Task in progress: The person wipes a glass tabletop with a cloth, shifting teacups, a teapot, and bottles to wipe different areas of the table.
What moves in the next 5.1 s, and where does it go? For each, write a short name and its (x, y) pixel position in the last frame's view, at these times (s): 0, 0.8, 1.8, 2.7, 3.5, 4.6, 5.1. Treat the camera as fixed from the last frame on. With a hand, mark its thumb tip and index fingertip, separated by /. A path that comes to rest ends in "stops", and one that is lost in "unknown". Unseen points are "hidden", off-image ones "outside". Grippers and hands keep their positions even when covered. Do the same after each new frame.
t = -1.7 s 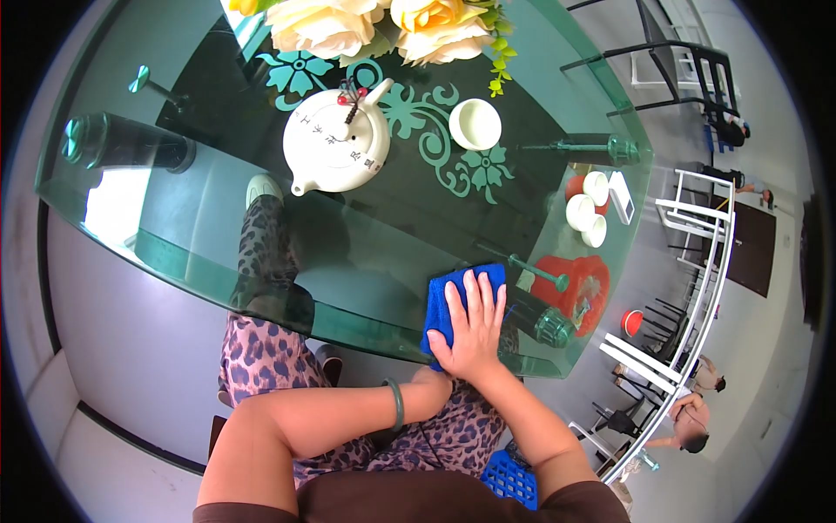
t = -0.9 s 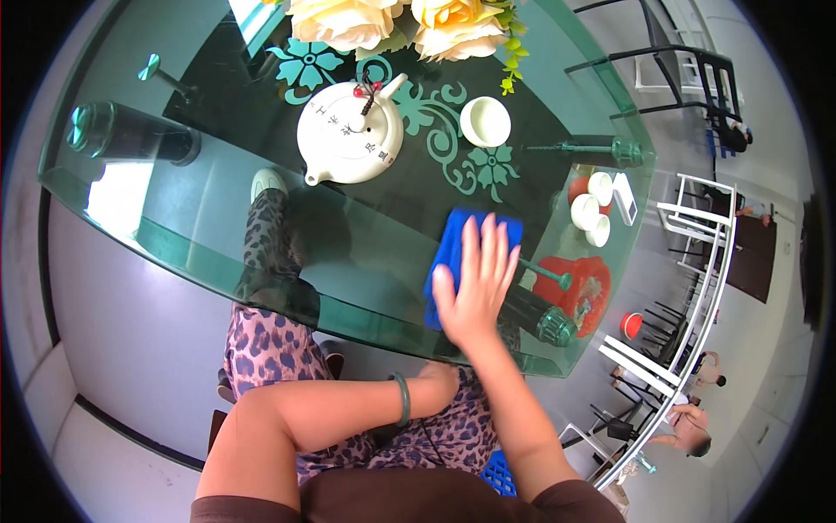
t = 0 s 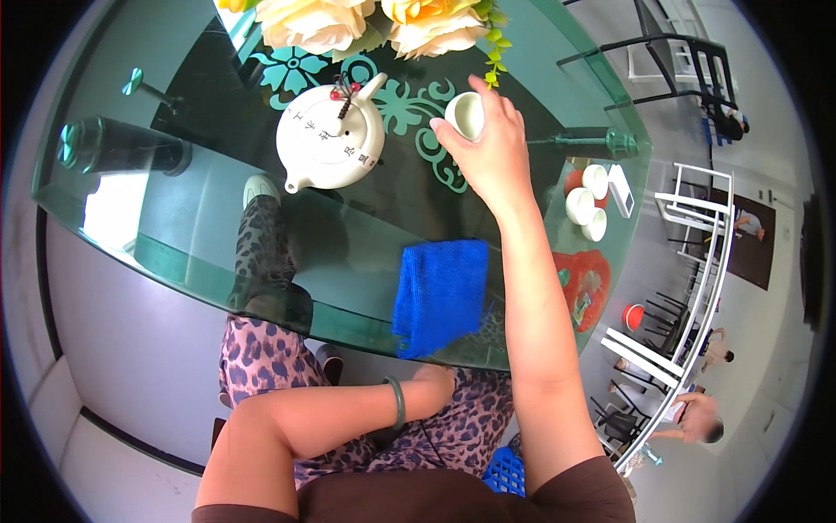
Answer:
blue cloth: (440, 294) (440, 294) (500, 96) (485, 81) (538, 131) (539, 165) (526, 94)
small white teacup: (466, 116) (586, 289) hidden hidden hidden hidden hidden
left hand: (430, 395)/(441, 374) (427, 395)/(434, 379) (428, 397)/(439, 375) (421, 414)/(443, 381) (415, 411)/(445, 371) (417, 410)/(446, 368) (422, 412)/(444, 373)
right hand: (437, 125)/(479, 84) (571, 285)/(600, 271) (477, 65)/(514, 52) (451, 48)/(482, 32) (524, 110)/(546, 87) (530, 147)/(554, 123) (507, 69)/(537, 55)

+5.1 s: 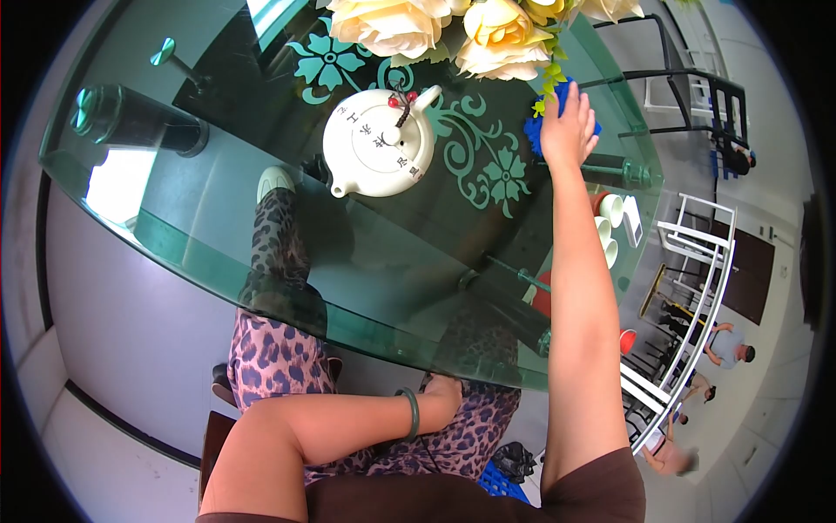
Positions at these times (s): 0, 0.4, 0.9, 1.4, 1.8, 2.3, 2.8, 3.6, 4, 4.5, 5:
blue cloth: (556, 120) (484, 139) (486, 127) (458, 297) (487, 247) stops
small white teacup: (610, 254) (610, 254) (610, 254) (610, 254) (610, 254) (611, 256) (622, 273) stops
small white teacup: (602, 233) (602, 233) (602, 233) (602, 233) (602, 233) (602, 233) (602, 233) (601, 233) (548, 118) (520, 94) (520, 94)
left hand: (424, 419)/(448, 383) (420, 424)/(448, 385) (416, 429)/(448, 391) (431, 407)/(447, 386) (430, 402)/(441, 384) (422, 395)/(432, 385) stops
right hand: (544, 95)/(572, 84) (458, 130)/(472, 83) (455, 102)/(479, 65) (429, 313)/(443, 265) (552, 247)/(569, 227) (594, 258)/(620, 239) (612, 267)/(632, 262) (591, 226)/(616, 224) (530, 124)/(574, 115) (545, 120)/(594, 110) (597, 193)/(622, 186)

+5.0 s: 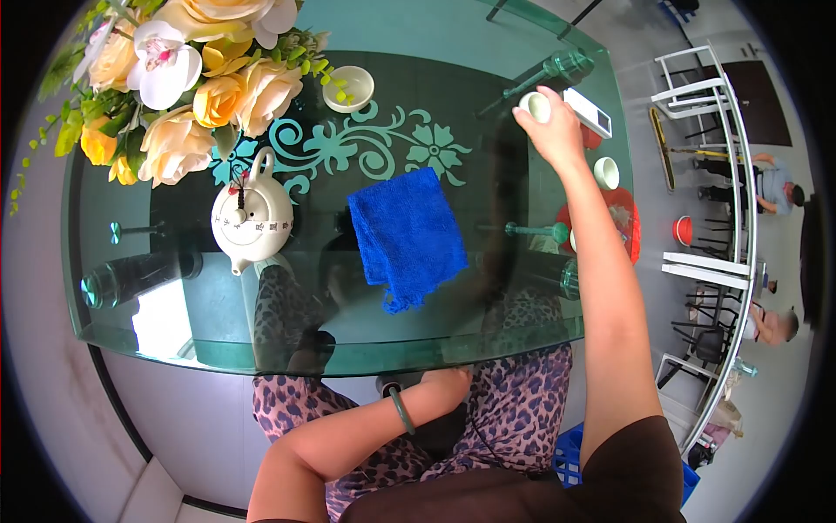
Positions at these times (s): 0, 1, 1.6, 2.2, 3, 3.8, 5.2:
blue cloth: (406, 237) (480, 211) (494, 270) (506, 174) (449, 225) (452, 222) (567, 175)
small white teacup: (536, 109) (404, 74) stops
right hand: (512, 111)/(539, 85) (462, 210)/(468, 164) (478, 266)/(485, 221) (487, 177)/(500, 133) (438, 248)/(418, 198) (429, 248)/(426, 192) (556, 160)/(583, 147)

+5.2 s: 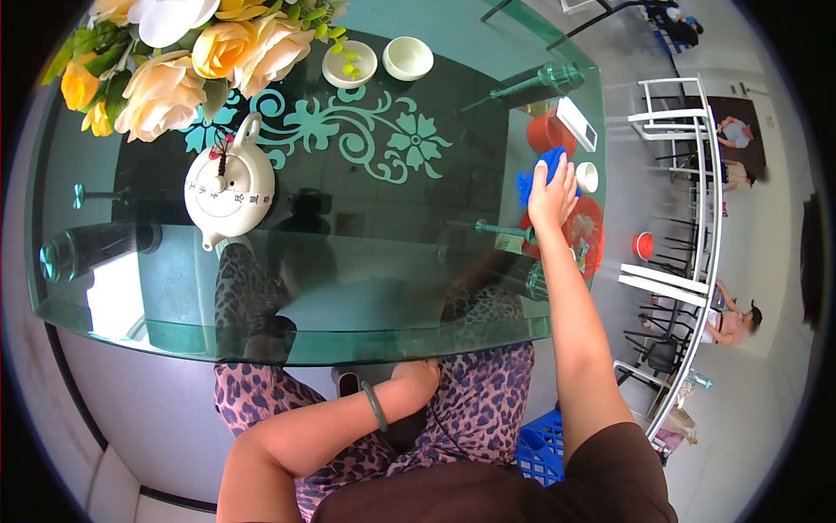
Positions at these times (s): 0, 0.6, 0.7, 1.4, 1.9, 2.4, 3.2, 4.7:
blue cloth: (546, 180) (498, 196) (456, 249) (338, 263) (307, 321) stops
white ceramic teapot: (230, 188) (230, 188) (230, 188) (230, 188) (228, 191) (251, 185) (529, 89) (525, 98)
small white teacup: (408, 59) (408, 59) (408, 59) (408, 59) (408, 59) (408, 59) (408, 59) (495, 59)
left hand: (419, 384)/(426, 369) (420, 385)/(426, 367) (421, 386)/(426, 369) (426, 376)/(429, 360) (437, 381)/(447, 359) (434, 384)/(447, 359) (421, 398)/(441, 356) (420, 400)/(440, 356)
right hand: (538, 164)/(565, 155) (482, 195)/(506, 156) (435, 259)/(446, 206) (325, 298)/(311, 234) (217, 248)/(196, 145) (245, 229)/(213, 159) (505, 96)/(536, 62) (481, 71)/(489, 37)

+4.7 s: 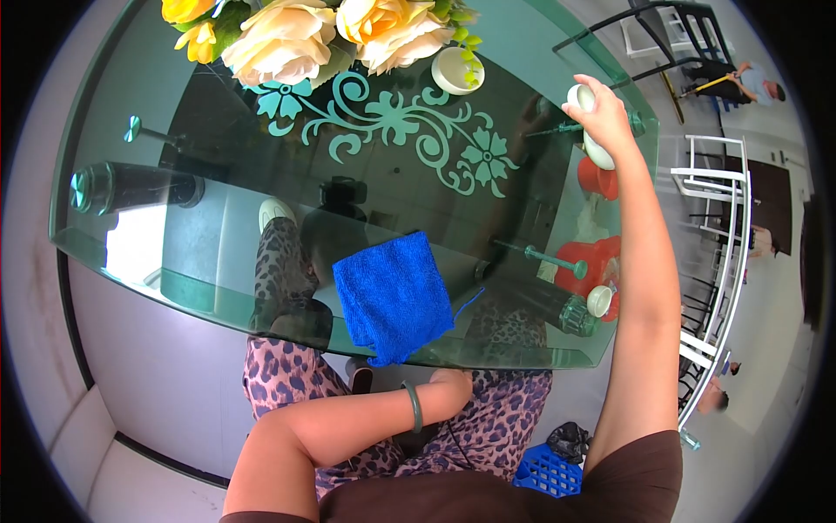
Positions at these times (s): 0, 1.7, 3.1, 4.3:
blue cloth: (393, 295) (386, 293) (401, 129) (289, 111)
left hand: (438, 407)/(465, 368) (449, 383)/(457, 369) (450, 419)/(472, 392) (452, 429)/(470, 402)
right hand: (566, 107)/(577, 76) (381, 324)/(380, 260) (314, 147)/(325, 90) (187, 163)/(185, 106)

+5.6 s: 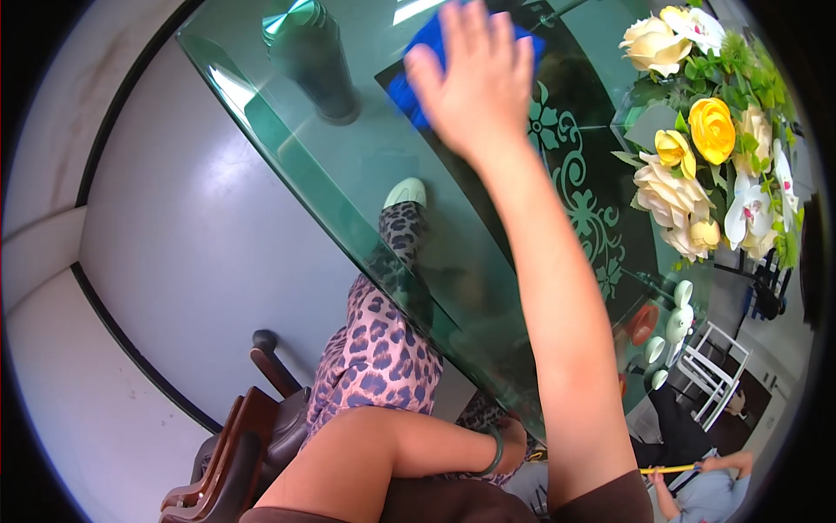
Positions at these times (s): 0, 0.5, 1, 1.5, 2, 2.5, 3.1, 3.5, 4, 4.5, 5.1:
blue cloth: (462, 63) (508, 29) (420, 85) (325, 113) (546, 0) (399, 67) (574, 372) (560, 370) (619, 349) (556, 406) (596, 421)
small white teacup: (607, 418) (607, 418) (607, 418) (607, 418) (607, 418) (607, 418) (607, 418) (607, 418) (616, 407) (654, 363) (653, 369)
left hand: (496, 459)/(508, 444) (500, 465)/(511, 449) (504, 465)/(514, 450) (509, 466)/(513, 452) (512, 461)/(515, 447) (503, 456)/(512, 444) (522, 441)/(528, 436) (550, 388)/(585, 360) (607, 368)/(634, 350) (535, 424)/(568, 406) (582, 437)/(604, 429)
right hand: (419, 63)/(456, 12) (482, 22)/outside (397, 100)/(392, 38) (294, 144)/(290, 75) outside (361, 82)/(385, 24) (562, 359)/(597, 349) (579, 432)/(593, 426) (610, 407)/(630, 404) (643, 360)/(665, 362) (591, 437)/(588, 431)

